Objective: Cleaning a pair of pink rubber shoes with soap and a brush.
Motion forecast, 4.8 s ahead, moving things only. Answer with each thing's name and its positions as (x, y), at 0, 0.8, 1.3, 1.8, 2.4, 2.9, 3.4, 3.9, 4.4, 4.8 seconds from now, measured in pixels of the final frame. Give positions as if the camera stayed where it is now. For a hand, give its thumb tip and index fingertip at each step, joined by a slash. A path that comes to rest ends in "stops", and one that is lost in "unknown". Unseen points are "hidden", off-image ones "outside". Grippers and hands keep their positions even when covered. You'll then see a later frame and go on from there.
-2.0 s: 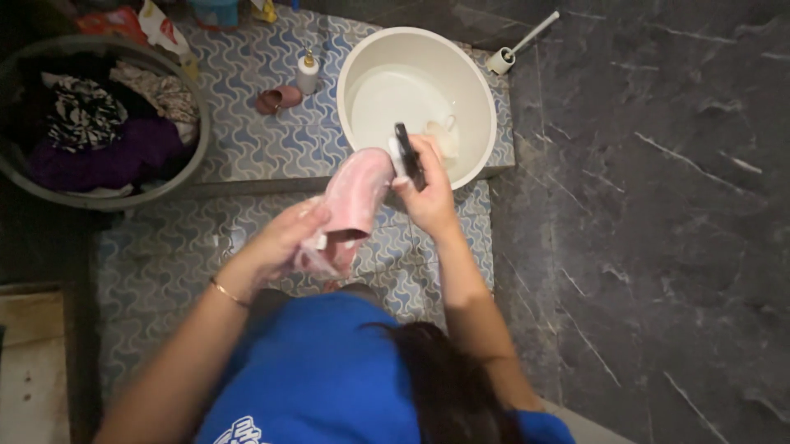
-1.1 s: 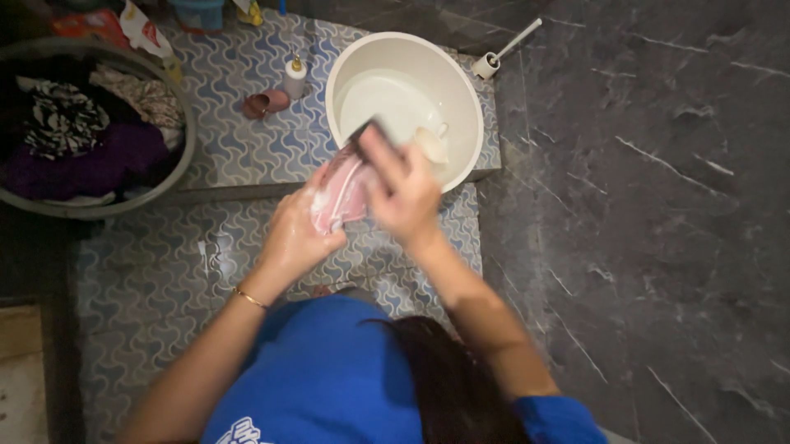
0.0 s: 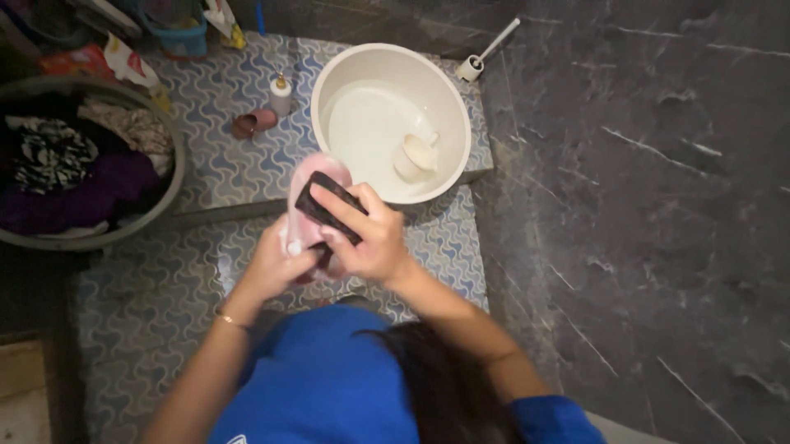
pink rubber clog shoe: (310, 210) (305, 202) (305, 185) (291, 169) (314, 215) (317, 173) (270, 136) (283, 146) (288, 160) (303, 157)
black scrub brush with white bristles: (331, 207) (335, 206) (346, 184) (338, 207) (375, 203) (377, 152) (348, 201) (371, 191) (384, 165) (389, 173)
left hand: (319, 253)/(324, 221) (308, 195)/(317, 191) (316, 160)/(321, 152) (309, 180)/(297, 158) (322, 222)/(322, 195) (310, 173)/(309, 157) (281, 140)/(296, 138) (288, 159)/(302, 146) (315, 187)/(314, 165) (325, 211)/(242, 168)
right hand: (339, 200)/(334, 162) (337, 212)/(328, 175) (343, 205)/(350, 161) (324, 223)/(331, 181) (366, 210)/(357, 161) (364, 184)/(363, 138) (338, 205)/(343, 163) (349, 207)/(373, 168) (363, 188)/(396, 143) (359, 190)/(395, 150)

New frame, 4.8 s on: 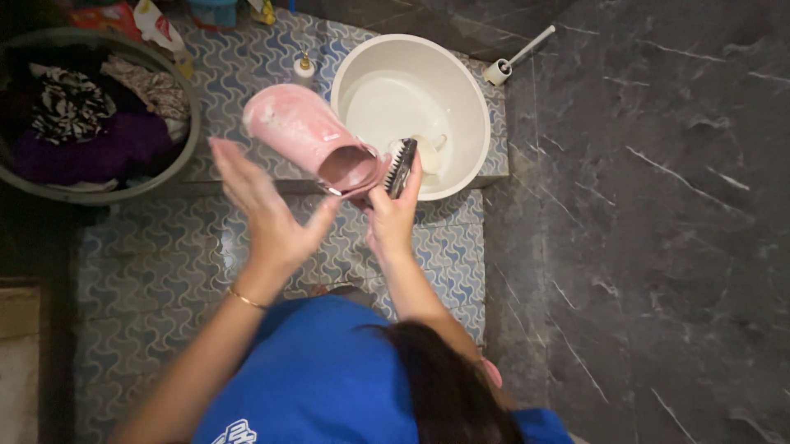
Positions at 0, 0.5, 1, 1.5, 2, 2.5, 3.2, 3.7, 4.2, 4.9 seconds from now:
pink rubber clog shoe: (315, 141) (319, 151) (299, 155) (287, 158) (270, 147) (279, 153) (308, 134) (321, 126) (301, 88) (306, 100)
black scrub brush with white bristles: (400, 168) (394, 181) (370, 190) (347, 215) (318, 200) (325, 200) (340, 156) (337, 149) stops
left hand: (329, 197)/(250, 143) (344, 199)/(329, 184) (327, 181)/(239, 121) (259, 160)/(281, 123) (231, 114)/(276, 100) (237, 118)/(252, 80) (264, 76)/(296, 62) (264, 61)/(301, 51) (252, 24)/(297, 10) (261, 39)/(308, 34)
right hand: (368, 182)/(409, 146) (366, 197)/(414, 156) (352, 211)/(384, 158) (330, 228)/(333, 192) (328, 235)/(323, 191) (335, 229)/(333, 191) (338, 191)/(334, 165) (336, 174)/(339, 148) (329, 166)/(332, 137) (333, 173)/(338, 154)

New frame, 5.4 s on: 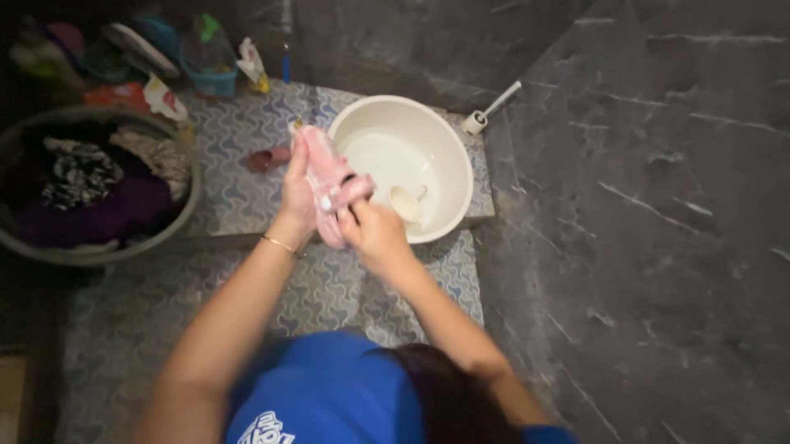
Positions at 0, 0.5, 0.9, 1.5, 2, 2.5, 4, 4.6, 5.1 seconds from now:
pink rubber clog shoe: (328, 183) (309, 174) (298, 181) (320, 179) (296, 173) (280, 170) (218, 177) (247, 160) (265, 126)
black scrub brush with white bristles: (343, 213) (351, 232) (413, 243) (344, 232) (347, 197) (374, 207) (290, 226) (297, 195) (276, 160)
left hand: (290, 140)/(317, 143) (257, 129)/(298, 127) (247, 128)/(310, 114) (299, 152)/(274, 139) (287, 156)/(260, 146) (227, 151)/(265, 138) (224, 158)/(264, 152) (216, 141)/(252, 153) (249, 118)/(269, 125)
right hand: (342, 226)/(343, 212) (385, 248)/(370, 216) (453, 255)/(401, 259) (343, 254)/(347, 213) (345, 225)/(346, 183) (368, 228)/(375, 193) (305, 228)/(301, 228) (297, 208)/(307, 218) (303, 63)/(303, 51)

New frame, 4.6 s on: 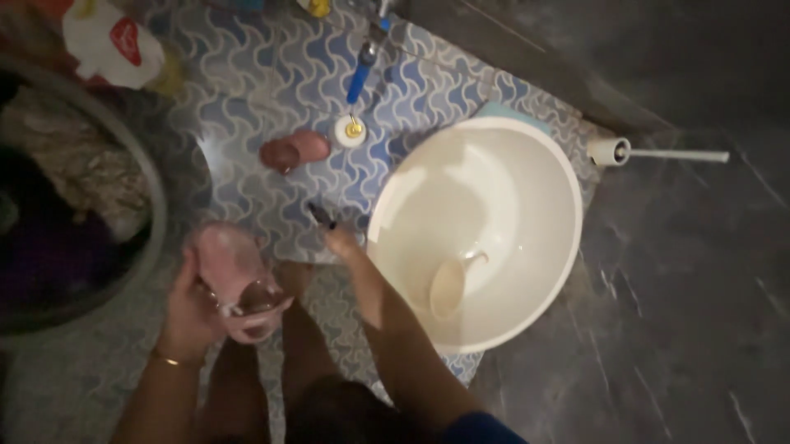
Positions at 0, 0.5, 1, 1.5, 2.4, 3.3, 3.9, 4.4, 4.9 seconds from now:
pink rubber clog shoe: (238, 279) (293, 166) (343, 138) (350, 143) (330, 149) (342, 153) (333, 134) (335, 115) (347, 111)
black scrub brush with white bristles: (322, 217) (306, 187) (269, 116) stops
metal faucet handle with blue tip: (374, 19) (374, 19) (378, 42) (383, 27) (374, 29) stops
left hand: (184, 247)/(255, 243) (270, 141)/(300, 166) (337, 110)/(351, 116) (340, 95)/(362, 115) (329, 109)/(348, 122) (353, 110)/(358, 122) (315, 99)/(332, 100) (313, 97)/(337, 106) (324, 107)/(342, 108)
right hand: (318, 225)/(328, 234) (397, 95)/(406, 68) (349, 42)/(354, 47) (372, 43)/(367, 49) (340, 128)/(336, 124) (361, 156)/(361, 144) (350, 117)/(349, 127) (358, 125)/(355, 125) (374, 118)/(356, 118)

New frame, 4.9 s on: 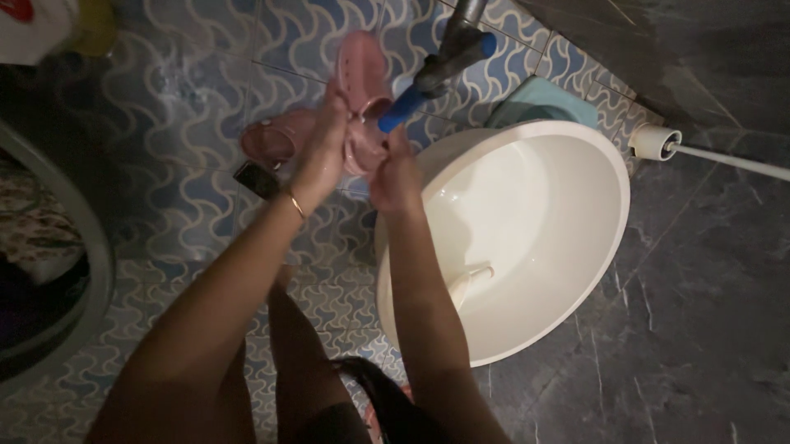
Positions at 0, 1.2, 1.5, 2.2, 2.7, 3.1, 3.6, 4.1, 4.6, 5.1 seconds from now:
pink rubber clog shoe: (362, 105) (361, 100) (356, 170) (309, 125) (336, 145) (352, 152) (325, 121) (340, 97) (352, 131) (360, 132)
left hand: (329, 100)/(353, 96) (399, 157)/(400, 116) (372, 98)/(366, 49) (291, 90)/(295, 92) (310, 113)/(327, 116) (346, 141)/(346, 113) (274, 86)/(336, 86) (291, 102)/(294, 86) (367, 186)/(357, 153) (365, 188)/(356, 165)
right hand: (398, 120)/(373, 115) (400, 148)/(375, 113) (378, 169)/(348, 147) (345, 135)/(340, 115) (334, 132)/(326, 144) (380, 161)/(396, 131) (361, 116)/(356, 94) (369, 108)/(346, 99) (375, 147)/(356, 136) (395, 144)/(361, 136)

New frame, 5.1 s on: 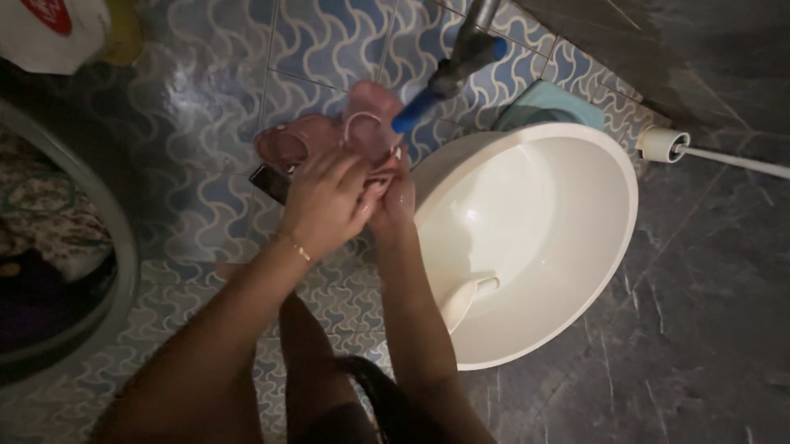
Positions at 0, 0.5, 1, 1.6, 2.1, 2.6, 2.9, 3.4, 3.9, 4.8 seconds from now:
pink rubber clog shoe: (372, 136) (363, 148) (363, 122) (351, 95) (377, 115) (361, 143) (332, 138) (368, 126) (373, 146) (332, 157)
left hand: (377, 190)/(368, 167) (427, 161)/(393, 128) (402, 184)/(376, 152) (360, 136)/(368, 104) (382, 168)/(348, 78) (366, 185)/(342, 112) (321, 147)/(340, 135) (374, 120)/(348, 81) (347, 87)/(359, 82) (324, 118)/(332, 125)
right hand: (404, 148)/(372, 140) (401, 160)/(366, 142) (392, 148)/(361, 131) (393, 106)/(360, 93) (407, 142)/(389, 119) (392, 163)/(391, 148) (354, 146)/(358, 128) (350, 167)/(387, 117) (367, 193)/(404, 143) (358, 112)/(351, 102)

